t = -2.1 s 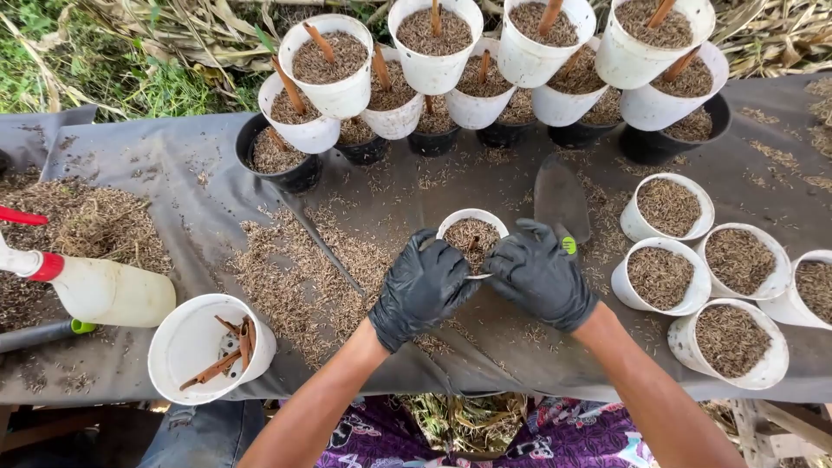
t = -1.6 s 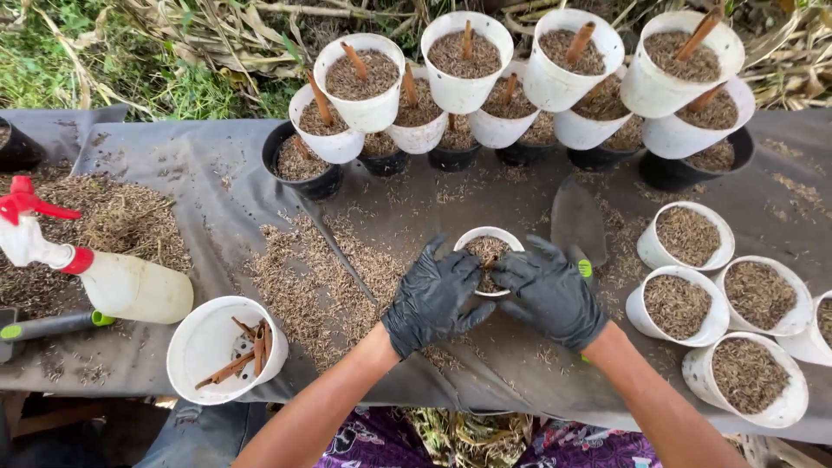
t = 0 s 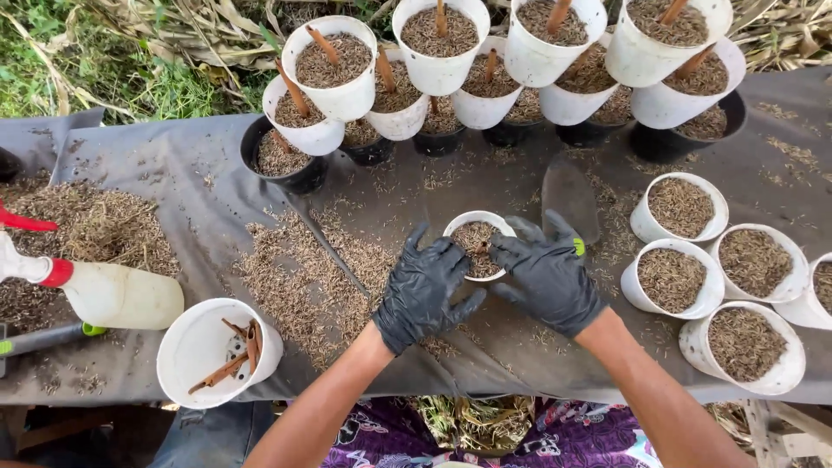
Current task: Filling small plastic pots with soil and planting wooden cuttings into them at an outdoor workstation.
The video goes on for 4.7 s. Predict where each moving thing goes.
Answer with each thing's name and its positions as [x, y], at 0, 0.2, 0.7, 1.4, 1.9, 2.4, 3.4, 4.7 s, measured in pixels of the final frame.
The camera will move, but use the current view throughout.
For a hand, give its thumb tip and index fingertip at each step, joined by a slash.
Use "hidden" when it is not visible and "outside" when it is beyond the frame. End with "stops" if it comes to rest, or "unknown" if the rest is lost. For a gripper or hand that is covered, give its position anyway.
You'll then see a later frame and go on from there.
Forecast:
left hand: [485, 296]/[476, 265] [488, 293]/[476, 259] [478, 279]/[481, 249] [483, 293]/[468, 249] [485, 291]/[473, 244] [485, 286]/[474, 239] [476, 289]/[462, 273] [487, 296]/[473, 271]
right hand: [493, 288]/[494, 252] [490, 288]/[496, 256] [496, 285]/[494, 261] [491, 285]/[488, 245] [496, 286]/[483, 235] [499, 285]/[482, 234] [495, 285]/[499, 257] [491, 288]/[487, 259]

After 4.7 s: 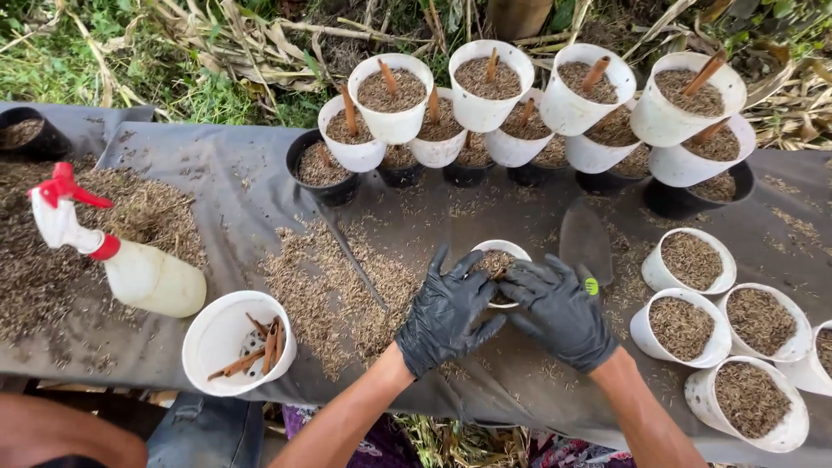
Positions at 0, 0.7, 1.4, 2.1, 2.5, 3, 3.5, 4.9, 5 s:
pinch of husk and soil mix: hidden [391, 300] [446, 257] [491, 246] hidden hidden hidden hidden hidden
left hand: [505, 321]/[493, 297] [366, 383]/[371, 387] [522, 426]/[524, 431] [492, 313]/[479, 253] [509, 314]/[498, 248] [499, 312]/[489, 267] [501, 320]/[499, 287] [503, 328]/[490, 283] [506, 322]/[492, 269]
right hand: [506, 317]/[504, 289] [412, 317]/[386, 286] [444, 264]/[437, 250] [503, 258]/[492, 240] [515, 265]/[503, 241] [503, 316]/[509, 281] [499, 322]/[505, 289] [501, 322]/[507, 275] [502, 316]/[508, 264]

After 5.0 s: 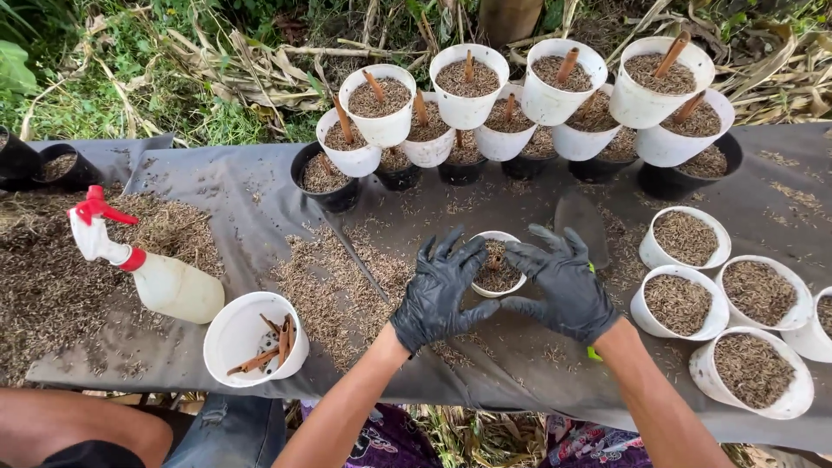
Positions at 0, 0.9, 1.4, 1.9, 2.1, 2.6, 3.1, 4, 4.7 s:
left hand: [502, 306]/[487, 259] [500, 305]/[490, 259] [502, 312]/[491, 267] [507, 307]/[495, 263] [504, 304]/[494, 261] [507, 305]/[498, 281] [503, 302]/[494, 274] [498, 297]/[483, 270] [450, 324]/[458, 304]
right hand: [502, 304]/[505, 254] [498, 309]/[500, 257] [499, 312]/[505, 266] [498, 311]/[499, 260] [499, 310]/[500, 257] [496, 315]/[504, 276] [495, 311]/[502, 278] [504, 306]/[500, 259] [529, 306]/[532, 270]

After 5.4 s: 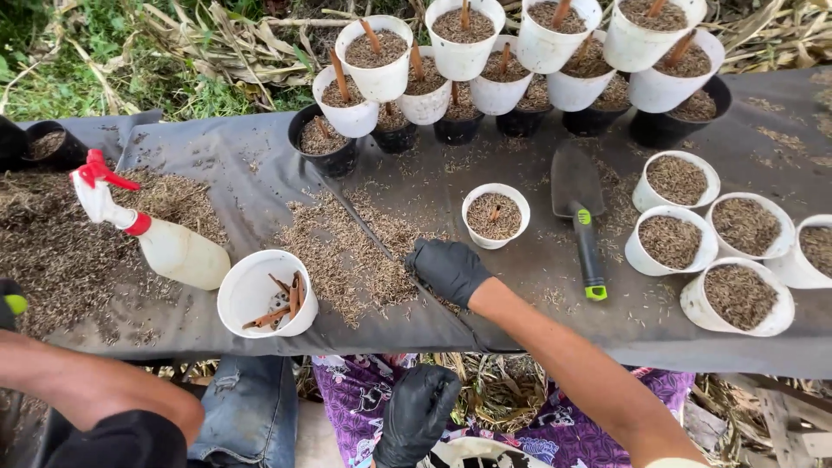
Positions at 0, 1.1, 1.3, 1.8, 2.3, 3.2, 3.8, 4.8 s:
pinch of husk and soil mix: [411, 265] [498, 190] hidden hidden hidden hidden hidden hidden
left hand: [456, 381]/[453, 385] [447, 383]/[450, 363] [451, 383]/[455, 374] [451, 381]/[448, 360] [448, 368]/[453, 367] [413, 298]/[402, 265] stops
right hand: [430, 264]/[419, 269] [500, 196]/[495, 189] [502, 193]/[494, 183] [517, 206]/[492, 196] [526, 207]/[499, 208] [513, 203]/[486, 204] [533, 218]/[515, 224] [515, 210]/[489, 207]

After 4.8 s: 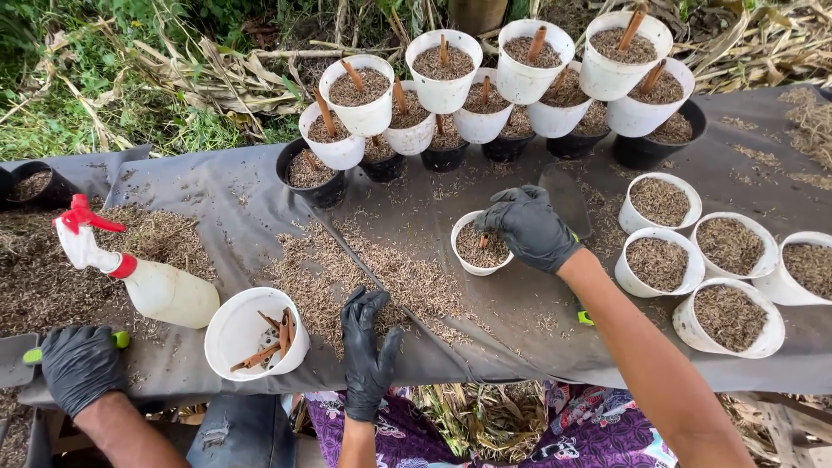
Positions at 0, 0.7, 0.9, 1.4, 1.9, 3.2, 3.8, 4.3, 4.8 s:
left hand: [395, 326]/[386, 295] [394, 325]/[388, 296] [395, 324]/[388, 294] [488, 269]/[473, 226] [494, 267]/[475, 238] [493, 266]/[481, 232] [494, 265]/[480, 235] [495, 261]/[482, 224] [490, 258]/[476, 238]
right hand: [502, 231]/[476, 230] [494, 223]/[475, 230] [504, 231]/[486, 235] [503, 233]/[492, 230] [501, 234]/[492, 232] [498, 238]/[495, 233] [490, 236]/[486, 233] [496, 233]/[487, 230] [506, 243]/[497, 240]

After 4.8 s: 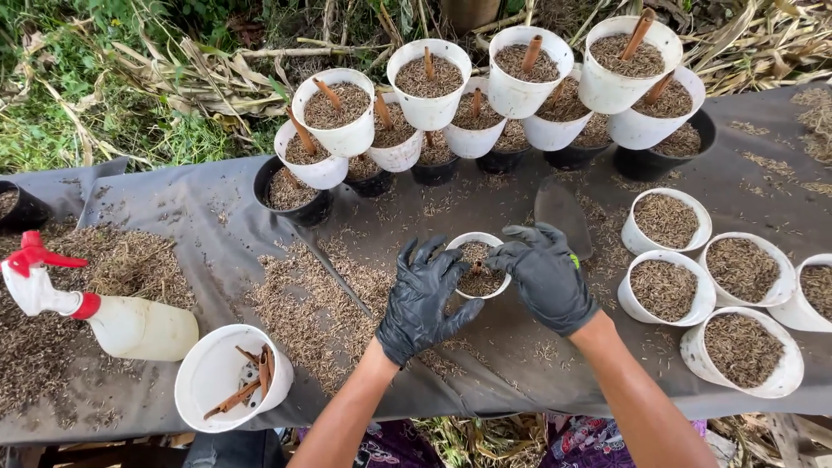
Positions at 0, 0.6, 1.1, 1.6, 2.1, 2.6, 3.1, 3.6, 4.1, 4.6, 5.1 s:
left hand: [485, 294]/[470, 268] [494, 290]/[479, 271] [498, 304]/[482, 299] [485, 317]/[483, 266] [492, 307]/[492, 257] [495, 303]/[479, 263] [484, 309]/[471, 265] [496, 298]/[480, 251] [484, 312]/[472, 280] [481, 309]/[468, 277] [418, 261]/[443, 256]
right hand: [503, 267]/[494, 263] [508, 280]/[490, 272] [501, 277]/[485, 265] [513, 282]/[485, 274] [512, 275]/[483, 263] [506, 277]/[485, 268] [506, 275]/[505, 264] [483, 302]/[485, 255] [486, 313]/[494, 276] [482, 315]/[496, 288] [485, 300]/[499, 282]

